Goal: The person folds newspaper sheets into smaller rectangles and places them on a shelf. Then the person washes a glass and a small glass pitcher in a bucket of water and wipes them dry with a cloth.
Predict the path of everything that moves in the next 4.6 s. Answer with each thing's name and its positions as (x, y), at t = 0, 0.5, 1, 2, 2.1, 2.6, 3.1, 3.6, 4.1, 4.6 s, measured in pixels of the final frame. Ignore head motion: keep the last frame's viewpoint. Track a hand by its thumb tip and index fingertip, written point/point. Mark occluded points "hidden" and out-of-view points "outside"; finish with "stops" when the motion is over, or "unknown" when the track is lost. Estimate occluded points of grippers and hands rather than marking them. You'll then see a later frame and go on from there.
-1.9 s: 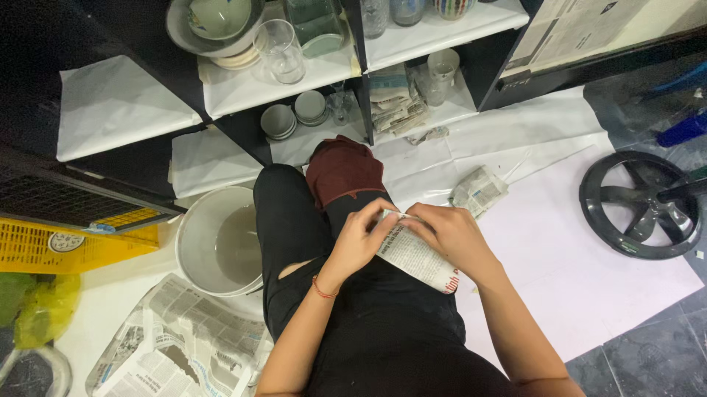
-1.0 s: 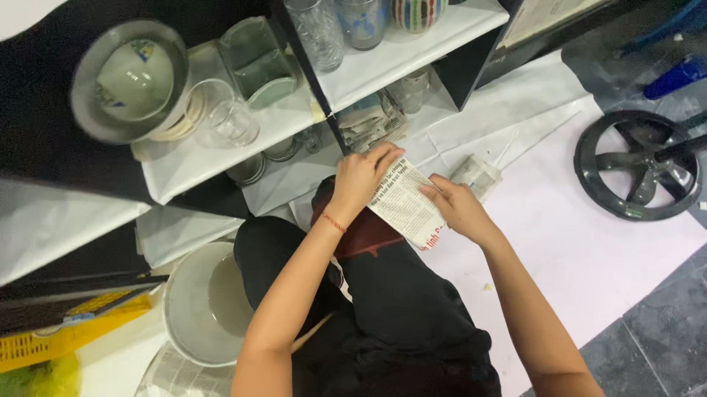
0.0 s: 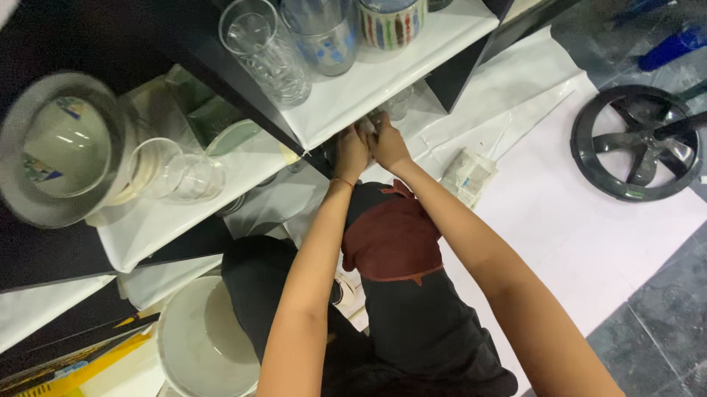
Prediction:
folded newspaper with red headline: (365, 130) (366, 133) (354, 169) stops
newspaper sheet with small blue label: (468, 176) (468, 176) (468, 176) (468, 176) (468, 176) (468, 176) (468, 176) (483, 185) (548, 227) (419, 305)
maroon cloth: (392, 235) (392, 235) (401, 225) (370, 302) (372, 302) (438, 237) (420, 239) (430, 249) (457, 267) (368, 329)
left hand: (365, 123)/(353, 110) (360, 122)/(350, 116) (385, 226)/(358, 185) (331, 382)/(335, 347) (343, 373)/(353, 334) (462, 228)/(432, 209) (438, 231)/(428, 212) (445, 209)/(434, 239) (491, 234)/(504, 213) (389, 297)/(403, 292)
right hand: (364, 130)/(377, 114) (394, 153)/(391, 151) (431, 211)/(433, 204) (404, 280)/(410, 281) (412, 284)/(414, 286) (468, 235)/(460, 230) (460, 210)/(460, 201) (489, 212)/(490, 202) (494, 247)/(494, 237) (467, 278)/(474, 227)

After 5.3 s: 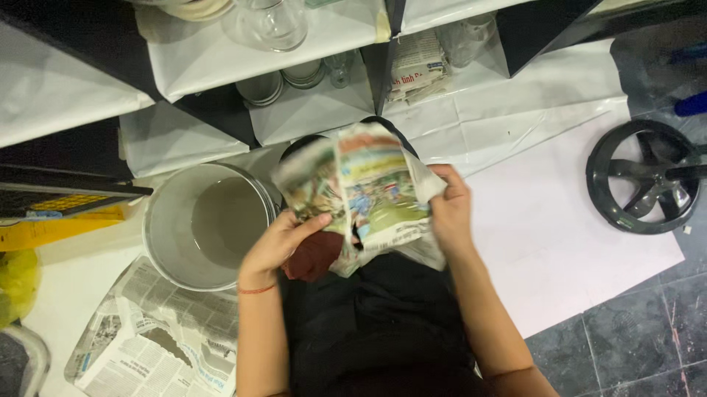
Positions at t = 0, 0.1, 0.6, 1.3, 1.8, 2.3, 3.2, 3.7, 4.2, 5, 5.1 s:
newspaper sheet with small blue label: (362, 198) (373, 200) (386, 207) (402, 231) (402, 216) (382, 215) (353, 201) (353, 177) (385, 200) (386, 179) (391, 185)
maroon cloth: (313, 255) (310, 257) (324, 255) (317, 223) (317, 213) (283, 217) (281, 189) (279, 185) (271, 199) stops
left hand: (326, 219)/(330, 227) (327, 224)/(313, 238) (345, 229)/(339, 232) (341, 199)/(352, 208) (339, 184)/(352, 193) (283, 179)/(299, 181) (285, 190)/(277, 173) (288, 190)/(262, 169) (354, 227)/(345, 157) (362, 218)/(307, 159) (364, 218)/(330, 169)
right hand: (422, 180)/(420, 177) (444, 181)/(439, 175) (445, 213)/(441, 192) (456, 215)/(469, 221) (447, 232)/(432, 182) (447, 202)/(421, 208) (396, 163)/(380, 183) (369, 176)/(380, 167) (394, 201)/(407, 120) (416, 188)/(448, 140) (419, 189)/(444, 145)

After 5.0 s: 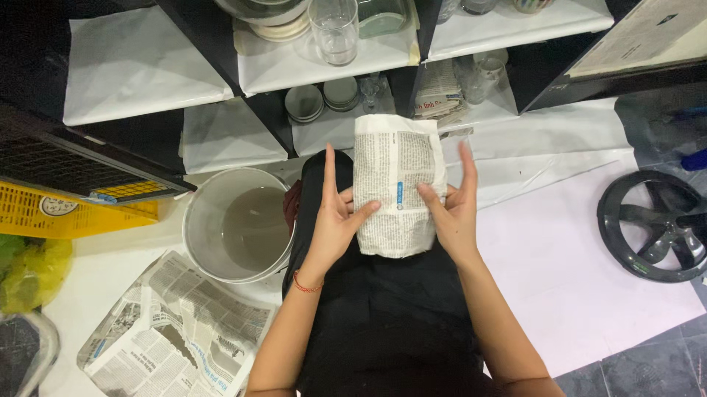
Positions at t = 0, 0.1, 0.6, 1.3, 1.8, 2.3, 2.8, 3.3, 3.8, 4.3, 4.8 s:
newspaper sheet with small blue label: (398, 185) (401, 190) (399, 193) (415, 202) (417, 212) (424, 216) (424, 218) (456, 142) (419, 114) (413, 112) (408, 109)
left hand: (375, 207)/(334, 155) (377, 207)/(354, 163) (381, 215)/(380, 183) (386, 200)/(389, 180) (393, 201)/(390, 166) (411, 189)/(412, 162) (421, 186)/(425, 160) (439, 124)/(457, 98) (441, 101)/(437, 95) (430, 111)/(422, 108) (425, 114)/(421, 108)
right hand: (424, 191)/(454, 155) (426, 192)/(450, 158) (434, 222)/(430, 196) (454, 198)/(471, 168) (445, 209)/(455, 180) (442, 198)/(447, 192) (445, 194)/(475, 175) (485, 134)/(479, 147) (433, 102)/(446, 86) (424, 129)/(438, 107) (429, 127)/(435, 112)

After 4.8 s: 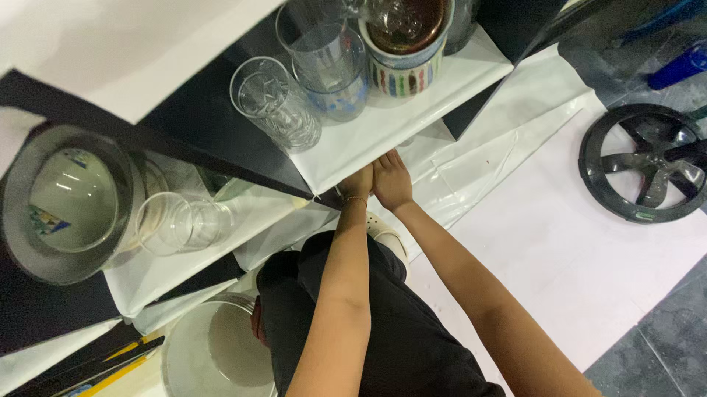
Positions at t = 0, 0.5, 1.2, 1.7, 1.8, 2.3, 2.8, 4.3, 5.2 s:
small clear glass: (402, 17) (402, 17) (402, 17) (402, 17) (402, 17) outside (608, 11) (277, 333) (265, 330)
left hand: (363, 149)/(357, 141) (366, 144)/(361, 137) (379, 180)/(368, 149) (424, 141)/(426, 92) (436, 126)/(430, 65) (419, 103)/(415, 29) (454, 141)/(425, 72) (299, 327)/(292, 317) (277, 316)/(281, 313)
right hand: (373, 171)/(372, 151) (377, 168)/(376, 144) (376, 171)/(368, 145) (441, 52)/outside (405, 8)/outside outside (566, 15)/outside (279, 324)/(270, 323) (238, 332)/(251, 325)

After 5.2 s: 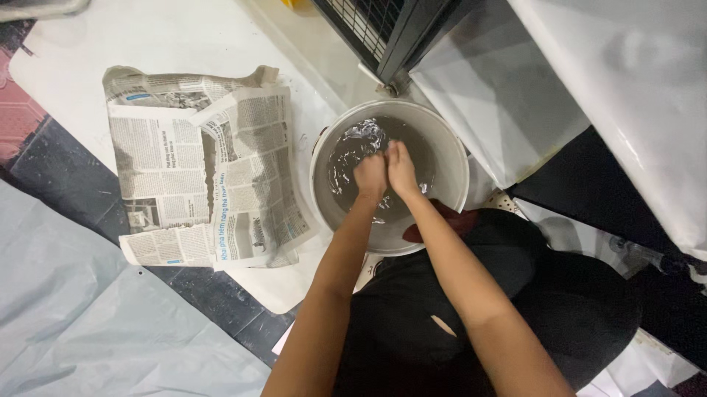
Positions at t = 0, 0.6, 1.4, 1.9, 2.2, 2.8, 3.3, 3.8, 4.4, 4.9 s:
small clear glass: (384, 163) (393, 175) (381, 179) (378, 170) (390, 172) (400, 169) (395, 168) (386, 175) (382, 178) (394, 166)
left hand: (380, 156)/(380, 158) (403, 166)/(396, 178) (378, 147)/(385, 155) (376, 161)/(377, 167) (385, 144)/(382, 155) (402, 160)/(398, 165) (391, 158)/(391, 166) (367, 139)/(369, 152) (385, 144)/(388, 155) (402, 144)/(400, 150)
right hand: (389, 138)/(386, 143) (389, 157)/(394, 163) (374, 163)/(374, 175) (387, 168)/(388, 159) (399, 160)/(396, 166) (414, 153)/(404, 162) (406, 149)/(404, 144) (390, 176)/(386, 181) (385, 177)/(383, 180) (413, 207)/(426, 179)

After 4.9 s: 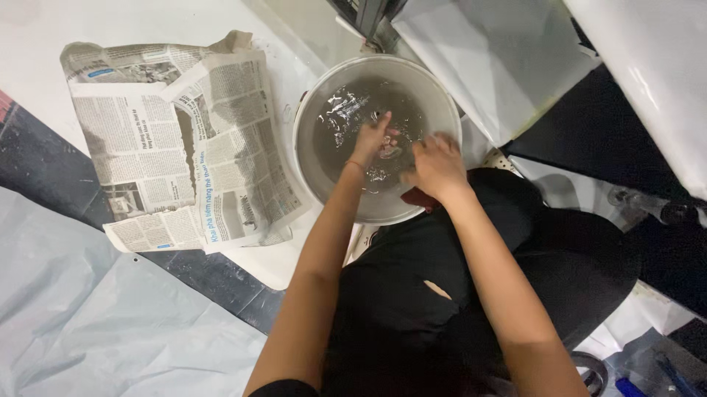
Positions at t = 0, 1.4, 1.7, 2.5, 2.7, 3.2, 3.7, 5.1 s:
maroon cloth: (421, 197) (369, 177) (373, 187) (364, 190) (360, 192) (435, 187) (374, 191) (367, 219)
small clear glass: (383, 138) (374, 136) (381, 146) (364, 141) (364, 157) (384, 196) hidden hidden
left hand: (391, 114)/(390, 121) (394, 177)/(385, 127) (378, 170)/(386, 121) (379, 145)/(387, 156) (371, 152)/(393, 152) (380, 174)/(397, 163) (403, 196)/(410, 161) (397, 173)/(399, 140)
right hand: (404, 180)/(416, 150) (355, 190)/(398, 140) (367, 201)/(399, 159) (382, 195)/(394, 157) (378, 200)/(383, 174) (427, 187)/(441, 167) (362, 213)/(344, 189) (380, 209)/(420, 158)

